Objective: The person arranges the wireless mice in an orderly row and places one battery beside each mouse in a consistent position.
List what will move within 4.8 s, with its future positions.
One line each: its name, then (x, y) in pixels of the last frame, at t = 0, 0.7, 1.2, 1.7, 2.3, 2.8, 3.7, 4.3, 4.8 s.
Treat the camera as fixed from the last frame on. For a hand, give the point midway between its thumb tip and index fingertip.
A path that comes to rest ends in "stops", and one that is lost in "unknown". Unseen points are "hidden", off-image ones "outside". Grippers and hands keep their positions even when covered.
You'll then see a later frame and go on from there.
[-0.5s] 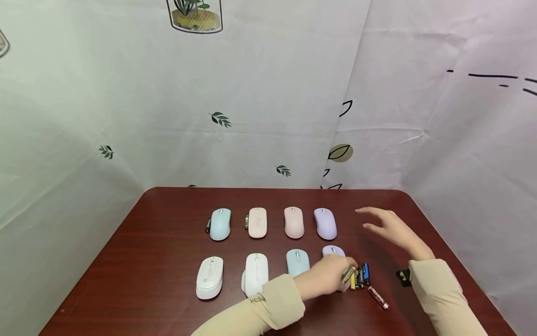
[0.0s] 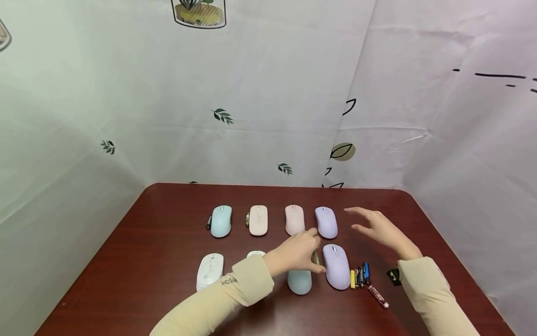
gold battery: (316, 258) (286, 241) (276, 241) (274, 243) (276, 226) (284, 215) (285, 220) hidden hidden
left hand: (316, 267) (287, 248) (274, 249) (272, 249) (274, 231) (280, 217) stops
right hand: (347, 221) (310, 218) (289, 216) (287, 218) (288, 217) (287, 217) (287, 218) (287, 217) (285, 213)

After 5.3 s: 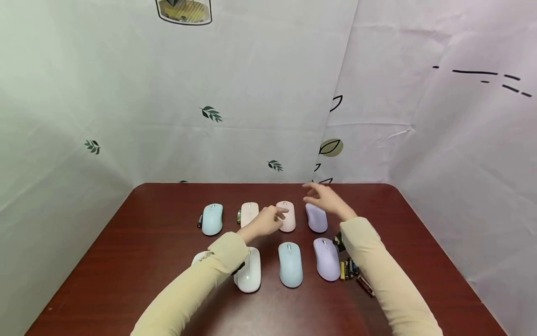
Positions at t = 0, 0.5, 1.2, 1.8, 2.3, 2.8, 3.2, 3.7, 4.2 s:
yellow battery: (342, 271) (342, 271) hidden hidden hidden hidden (343, 263) (310, 246) (300, 237)
left hand: (280, 217) (316, 243) (344, 270) (344, 276) (345, 275) (343, 277) (339, 267) (306, 253) (296, 242)
right hand: (300, 194) (334, 192) (358, 204) (356, 207) (354, 210) (350, 210) (341, 208) (325, 212) (313, 216)

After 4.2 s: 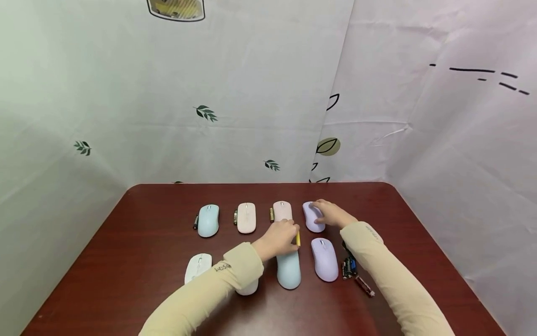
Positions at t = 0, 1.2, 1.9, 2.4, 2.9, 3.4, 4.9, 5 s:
yellow battery: (298, 238) hidden hidden hidden (303, 215) stops
left hand: (293, 243) (294, 214) (302, 216) (301, 217) (300, 210) (313, 224) (344, 277) (343, 277)
right hand: (310, 216) (310, 216) (309, 216) (310, 217) (313, 206) (322, 194) (337, 203) (337, 203)

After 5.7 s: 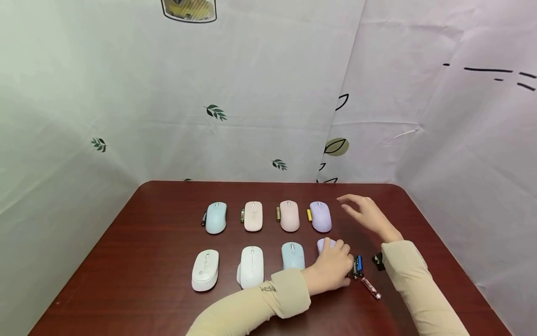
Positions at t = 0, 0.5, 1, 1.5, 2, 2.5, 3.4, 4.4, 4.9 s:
black and copper battery: hidden (328, 278) (288, 311) (251, 301) (217, 305) (192, 269) hidden (191, 268) (192, 268)
left hand: (347, 279) (325, 289) (286, 318) (247, 310) (213, 311) (187, 274) (188, 273) (186, 272) (180, 271)
right hand: (338, 205) (323, 211) (284, 223) (246, 250) (210, 273) (202, 273) (200, 277) (197, 275) (215, 254)

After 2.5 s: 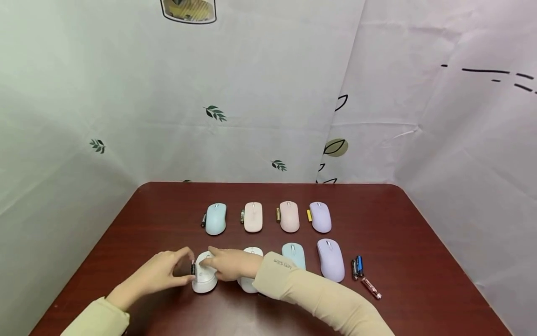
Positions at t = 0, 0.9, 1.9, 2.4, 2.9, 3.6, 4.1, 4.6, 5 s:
left hand: (188, 275) (188, 275) (187, 273) (180, 272) (205, 265) (268, 265) (316, 255) (361, 287) (373, 290)
right hand: (202, 274) (201, 279) (198, 276) (216, 255) (270, 226) (333, 217) (357, 213) (368, 208) (370, 209)

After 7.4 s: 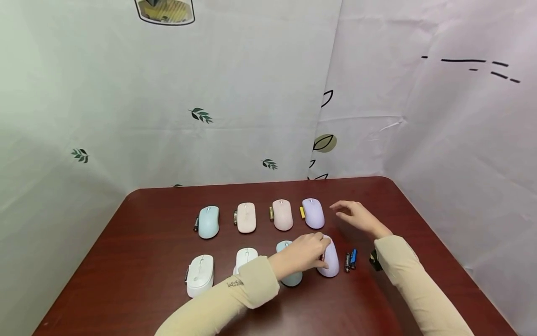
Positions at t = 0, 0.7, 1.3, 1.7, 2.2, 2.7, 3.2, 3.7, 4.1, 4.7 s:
red and white battery: (323, 256) (292, 265) (258, 267) (236, 263) (219, 259) (222, 265) (231, 268) stops
left hand: (325, 261) (295, 265) (259, 272) (235, 272) (217, 271) (223, 275) (227, 277) (226, 278) (228, 276) (227, 267)
right hand: (332, 213) (313, 216) (291, 225) (271, 242) (245, 269) (240, 277) (243, 280) (242, 280) (241, 279) (250, 254)

